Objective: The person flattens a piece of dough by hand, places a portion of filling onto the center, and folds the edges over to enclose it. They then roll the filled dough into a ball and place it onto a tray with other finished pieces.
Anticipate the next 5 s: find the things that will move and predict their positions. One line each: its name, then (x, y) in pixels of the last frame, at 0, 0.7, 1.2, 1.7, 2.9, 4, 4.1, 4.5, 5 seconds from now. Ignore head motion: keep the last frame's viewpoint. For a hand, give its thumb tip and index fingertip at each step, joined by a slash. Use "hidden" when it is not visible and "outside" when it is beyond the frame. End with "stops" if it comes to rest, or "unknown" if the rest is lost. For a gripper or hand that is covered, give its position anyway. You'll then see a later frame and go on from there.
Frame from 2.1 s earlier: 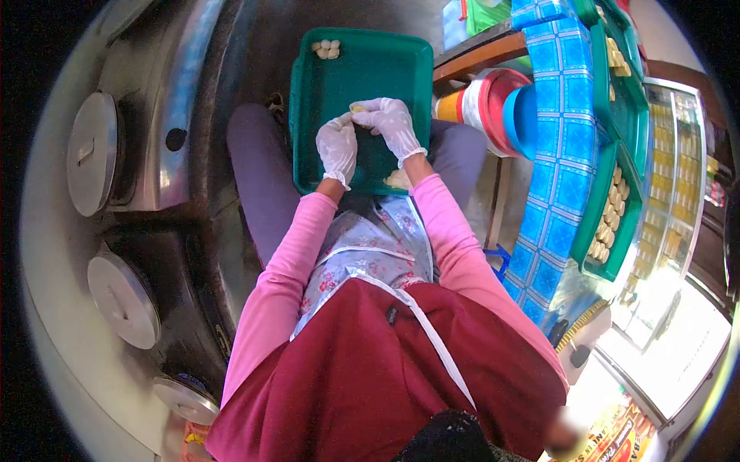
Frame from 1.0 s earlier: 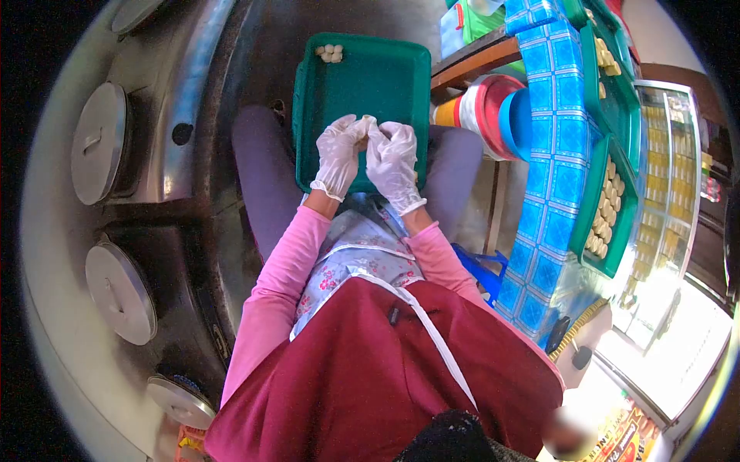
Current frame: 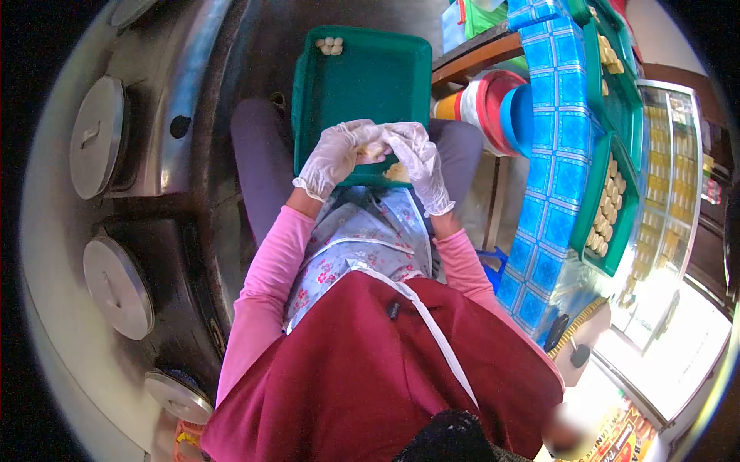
filled dough piece: (370, 149) (376, 141) (381, 144) (376, 140) (365, 129) (386, 128) (394, 129) (429, 136) (615, 219)
left hand: (376, 131)/(373, 122) (377, 126)/(385, 123) (368, 127)/(378, 132) (371, 129)/(372, 124) (354, 117)/(370, 108) (378, 124)/(375, 113) (388, 125)/(381, 111) (415, 128)/(412, 119) (424, 117)/(434, 118)
right hand: (393, 147)/(384, 131) (412, 125)/(378, 119) (405, 108)/(367, 114) (385, 144)/(382, 140) (365, 140)/(369, 115) (395, 133)/(404, 116) (403, 135)/(412, 118) (435, 140)/(449, 120) (621, 226)/(622, 213)

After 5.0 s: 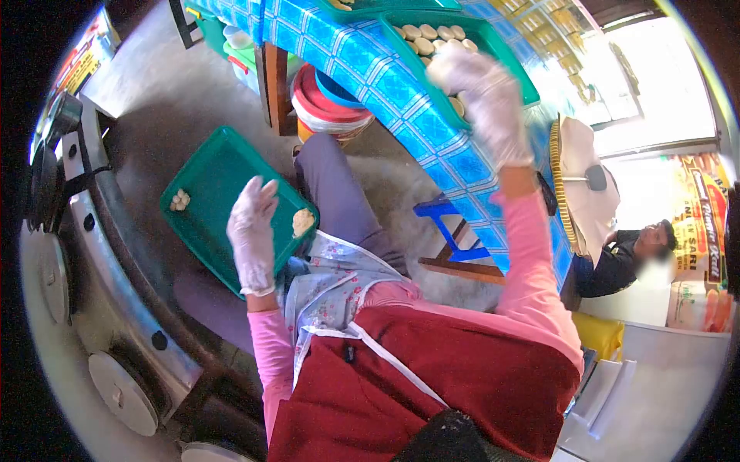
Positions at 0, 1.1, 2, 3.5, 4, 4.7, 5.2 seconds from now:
small white dough piece: (185, 200) (185, 200) (184, 201) (234, 206) (237, 205) stops
left hand: (244, 197)/(258, 182) (223, 250)/(233, 238) (226, 246)/(235, 238) (244, 224)/(224, 215) (262, 216)/(236, 201) (260, 203)/(237, 190) (255, 209)/(232, 194)
right hand: (448, 70)/(441, 59) (473, 27)/(476, 19) (188, 198)/(189, 198) (239, 197)/(215, 185) (260, 198)/(238, 191) outside outside

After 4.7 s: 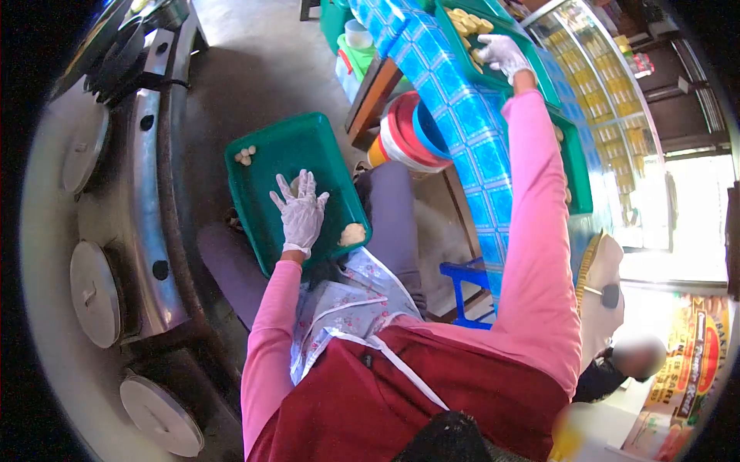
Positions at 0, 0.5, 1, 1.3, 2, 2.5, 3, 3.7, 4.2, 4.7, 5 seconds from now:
small white dough piece: (302, 185) (304, 186) (302, 187) (300, 188) (300, 189) (302, 192) (300, 188) (305, 191) (300, 197) (308, 205) (310, 214)
yellow filling portion: hidden (486, 62) (478, 56) (425, 86) (301, 183) (300, 188) (301, 185) (305, 189) (301, 195) (309, 202) (310, 210)
left hand: (324, 198)/(308, 176) (317, 201)/(302, 177) (315, 202)/(301, 179) (307, 198)/(289, 178) (294, 194)/(290, 195) (289, 189)/(282, 189) (292, 179)/(291, 180) (293, 184)/(297, 181) (291, 193)/(294, 186) (299, 200)/(305, 195) (303, 206)/(310, 196)
right hand: (481, 51)/(476, 39) (480, 59)/(476, 48) (476, 58)/(471, 49) (452, 17)/(450, 6) (305, 179)/(302, 166) (293, 184)/(299, 178) (297, 186)/(298, 180) (305, 180)/(302, 179) (308, 185)/(306, 194) (320, 200)/(313, 190) (319, 206)/(314, 200)

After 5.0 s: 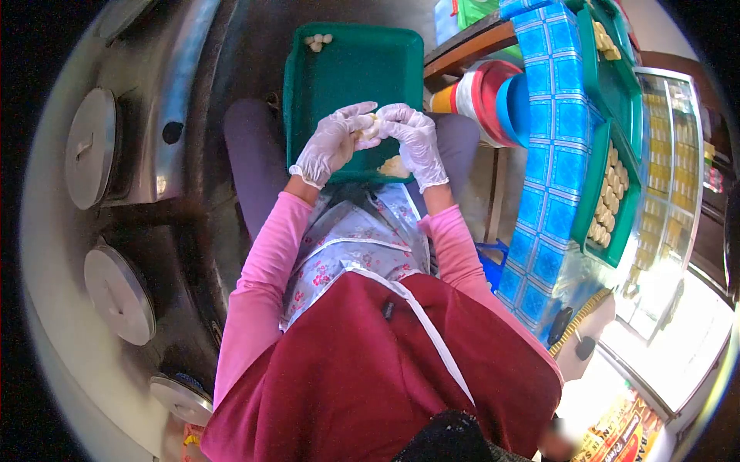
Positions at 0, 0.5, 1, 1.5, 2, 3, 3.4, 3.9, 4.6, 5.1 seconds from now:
small white dough piece: (371, 127) (372, 135) (372, 139) (372, 136) (368, 132) (351, 125) (365, 137) (365, 142) (367, 129) (369, 122)
left hand: (367, 116)/(377, 109) (373, 129)/(378, 106) (367, 121)/(376, 119) (361, 123)/(367, 118) (365, 123)/(374, 121) (344, 119)/(350, 114) (357, 128)/(364, 125) (358, 127)/(367, 126) (345, 112)/(368, 101) (352, 112)/(362, 103)
right hand: (385, 123)/(382, 114) (386, 119)/(376, 119) (402, 121)/(372, 123) (385, 124)/(373, 116) (379, 133)/(373, 123) (383, 136)/(380, 127) (372, 138)/(368, 127) (373, 146)/(368, 130) (400, 125)/(387, 88) (368, 137)/(389, 98)

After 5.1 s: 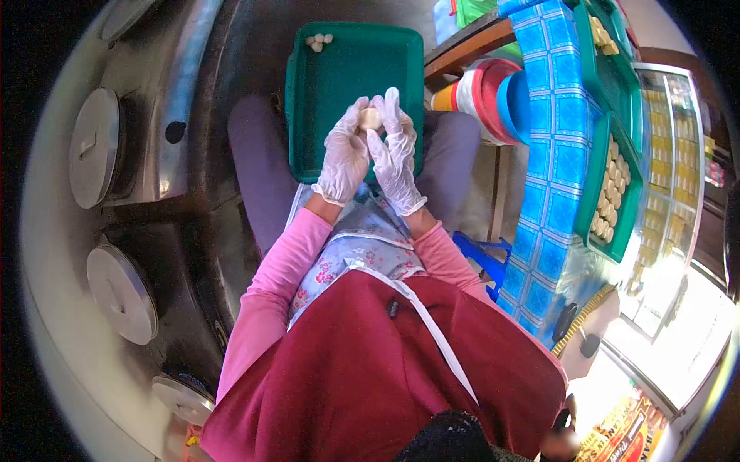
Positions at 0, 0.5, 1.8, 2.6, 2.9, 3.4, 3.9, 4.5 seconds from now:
small white dough piece: (370, 119) (377, 124) (388, 121) (483, 150) (644, 209) (624, 195) hidden hidden
small white dough piece: (328, 38) (328, 38) (328, 38) (328, 38) (328, 38) (328, 38) (328, 38) (346, 50)
left hand: (353, 109)/(363, 100) (360, 110)/(375, 107) (375, 113)/(385, 109) (435, 110)/(456, 115) (315, 89)/(345, 91) (312, 111)/(334, 113) (322, 115)/(337, 122) (325, 118)/(332, 119)
right hand: (370, 133)/(389, 95) (371, 135)/(393, 86) (386, 136)/(419, 100) (498, 154)/(497, 131) (643, 210)/(643, 203) (625, 188)/(623, 190) (482, 98)/(487, 79) (341, 52)/(347, 59)

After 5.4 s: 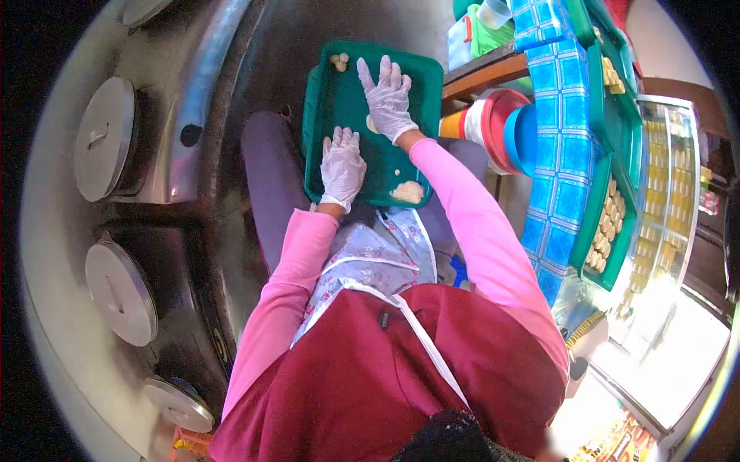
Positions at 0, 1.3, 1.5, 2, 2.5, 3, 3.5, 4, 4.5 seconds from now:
left hand: (352, 153)/(354, 133) (381, 159)/(371, 128) (382, 159)/(370, 128) (382, 160)/(371, 128) (380, 161)/(371, 129) (377, 159)/(370, 129) (378, 158)/(371, 127) (349, 161)/(358, 136) (321, 118)/(296, 115)
right hand: (374, 93)/(362, 63) (377, 121)/(377, 92) (370, 105)/(363, 77) (390, 103)/(386, 96) (365, 114)/(361, 93) (361, 112)/(345, 94) (371, 92)/(365, 77) (353, 111)/(341, 90) (376, 97)/(361, 75)

